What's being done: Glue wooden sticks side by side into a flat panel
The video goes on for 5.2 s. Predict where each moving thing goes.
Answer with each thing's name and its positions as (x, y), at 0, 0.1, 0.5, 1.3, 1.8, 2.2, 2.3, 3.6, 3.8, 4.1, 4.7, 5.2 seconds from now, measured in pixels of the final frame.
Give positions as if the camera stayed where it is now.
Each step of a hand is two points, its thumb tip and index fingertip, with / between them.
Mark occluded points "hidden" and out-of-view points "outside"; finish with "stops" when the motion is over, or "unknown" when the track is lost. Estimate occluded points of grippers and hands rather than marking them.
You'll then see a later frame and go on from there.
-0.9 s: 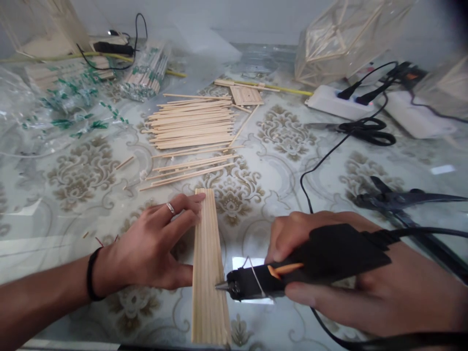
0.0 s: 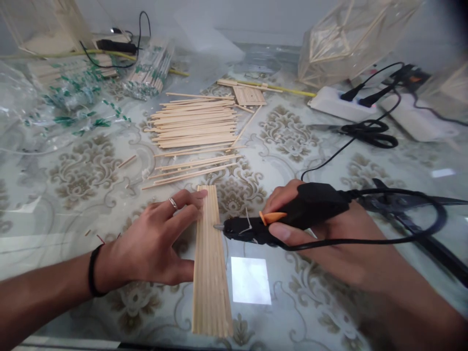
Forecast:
black hot glue gun with orange trigger: (287, 216) (283, 218) (287, 226) (287, 235) (287, 240) (288, 245) (290, 246) (283, 229) (284, 227) (283, 224) (284, 239) (281, 261)
flat panel of wooden sticks: (211, 253) (211, 253) (211, 254) (211, 253) (211, 253) (211, 252) (211, 252) (209, 221) stops
left hand: (210, 266)/(210, 217) (210, 264)/(210, 217) (208, 262)/(208, 219) (206, 262)/(210, 222) (209, 261)/(210, 223) (205, 260)/(209, 223) (206, 261)/(209, 223) (203, 236)/(206, 199) (202, 241)/(208, 200) (198, 238)/(209, 198) stops
right hand: (263, 224)/(269, 220) (260, 226)/(266, 221) (262, 232)/(267, 234) (263, 245)/(270, 245) (262, 252)/(273, 252) (268, 256)/(283, 262) (267, 258)/(283, 263) (262, 240)/(265, 239) (260, 237)/(265, 237) (260, 233)/(265, 233) (259, 243)/(270, 252) (256, 264)/(272, 268)

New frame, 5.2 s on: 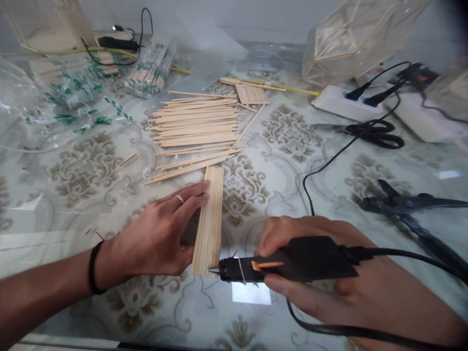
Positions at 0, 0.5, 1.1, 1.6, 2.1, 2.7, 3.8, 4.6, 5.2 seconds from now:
black hot glue gun with orange trigger: (285, 263) (324, 217) (308, 241) (296, 257) (295, 276) (285, 238) (286, 266) (287, 272) (285, 273)
flat panel of wooden sticks: (210, 220) (208, 220) (204, 217) (201, 216) (202, 217) (208, 221) stops
left hand: (197, 238)/(212, 201) (200, 236)/(210, 192) (195, 234)/(208, 190) (197, 232)/(207, 199) (200, 246)/(207, 201) (202, 233)/(210, 199) stops
right hand: (258, 266)/(275, 270) (282, 226)/(288, 220) (266, 245)/(282, 240) (255, 264)/(273, 257) (251, 288)/(266, 277) (256, 246)/(267, 242) (256, 273)/(271, 274) (257, 280)/(275, 279) (255, 276)/(271, 277)

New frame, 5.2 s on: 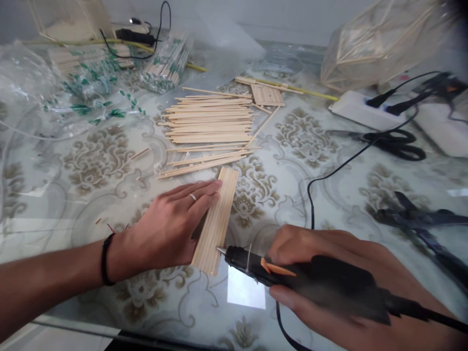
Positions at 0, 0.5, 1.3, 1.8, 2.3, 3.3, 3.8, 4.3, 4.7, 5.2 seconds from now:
black hot glue gun with orange trigger: (300, 278) (298, 291) (297, 269) (295, 253) (294, 235) (292, 207) (290, 215) (289, 223) (288, 243) (287, 251)
right hand: (267, 279)/(284, 281) (268, 291)/(289, 301) (267, 268)/(282, 276) (266, 254)/(277, 259) (266, 234)/(272, 234) (273, 208)/(274, 206) (271, 217)/(278, 224) (266, 226)/(277, 230) (269, 244)/(276, 246) (265, 250)/(273, 248)

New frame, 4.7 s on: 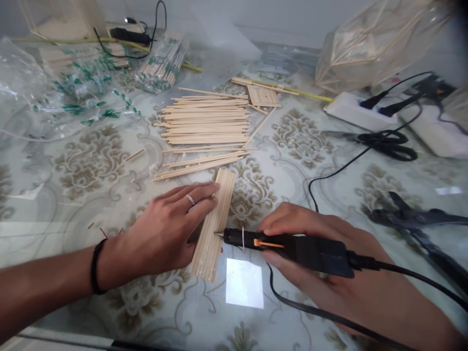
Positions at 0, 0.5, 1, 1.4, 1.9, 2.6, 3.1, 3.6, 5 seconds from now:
black hot glue gun with orange trigger: (286, 247) (285, 255) (286, 260) (285, 264) (285, 268) (284, 280) (292, 245) (285, 259) (290, 285)
right hand: (266, 247)/(274, 250) (263, 254)/(270, 252) (263, 259)/(269, 262) (264, 265)/(270, 269) (266, 268)/(270, 274) (265, 281)/(271, 289) (268, 248)/(279, 255) (265, 254)/(270, 257) (269, 282)/(273, 290)

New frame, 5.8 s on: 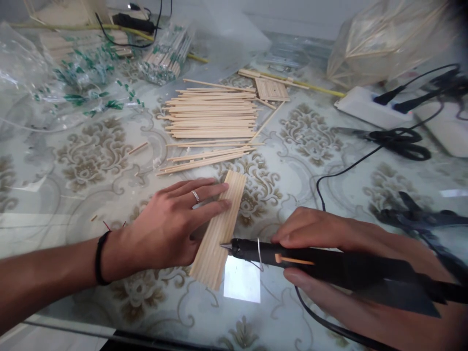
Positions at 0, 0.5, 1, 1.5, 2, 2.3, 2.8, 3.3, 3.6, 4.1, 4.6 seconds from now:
black hot glue gun with orange trigger: (318, 265) (307, 279) (306, 291) (306, 280) (317, 254) (319, 243) (335, 275) (325, 291) (317, 281) (309, 267) (303, 278)
flat panel of wooden sticks: (220, 228) (220, 227) (221, 226) (221, 226) (220, 226) (220, 225) (217, 224) (215, 223) stops
left hand: (209, 228)/(228, 208) (209, 227)/(228, 208) (210, 228)/(227, 208) (208, 223)/(227, 210) (208, 222)/(227, 210) (208, 222)/(227, 204) (205, 222)/(226, 201) (208, 229)/(225, 202) (210, 231)/(226, 202) (203, 225)/(225, 203) (197, 216)/(224, 205)
right hand: (281, 262)/(292, 262) (275, 276)/(289, 282) (273, 289)/(283, 292) (277, 276)/(287, 279) (278, 268)/(281, 251) (280, 259)/(289, 247) (285, 274)/(318, 286) (278, 285)/(314, 293) (276, 275)/(310, 283) (271, 268)/(301, 274) (267, 275)/(298, 285)

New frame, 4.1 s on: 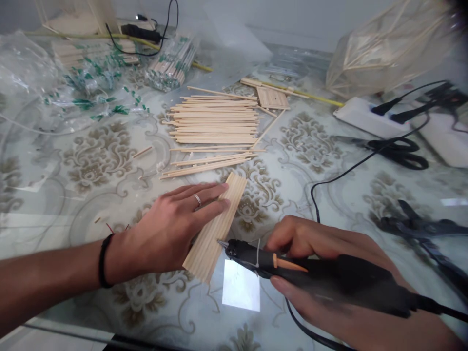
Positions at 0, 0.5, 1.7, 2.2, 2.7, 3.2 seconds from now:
black hot glue gun with orange trigger: (311, 274) (305, 285) (300, 308) (302, 259) (291, 259) (285, 267)
left hand: (205, 229)/(227, 208) (200, 220)/(227, 209) (200, 216)/(226, 208) (206, 218)/(227, 210) stops
right hand: (273, 274)/(303, 281) (269, 281)/(301, 292) (275, 301)/(289, 311) (266, 267)/(273, 256) (263, 275)/(267, 255) (256, 287)/(262, 266)

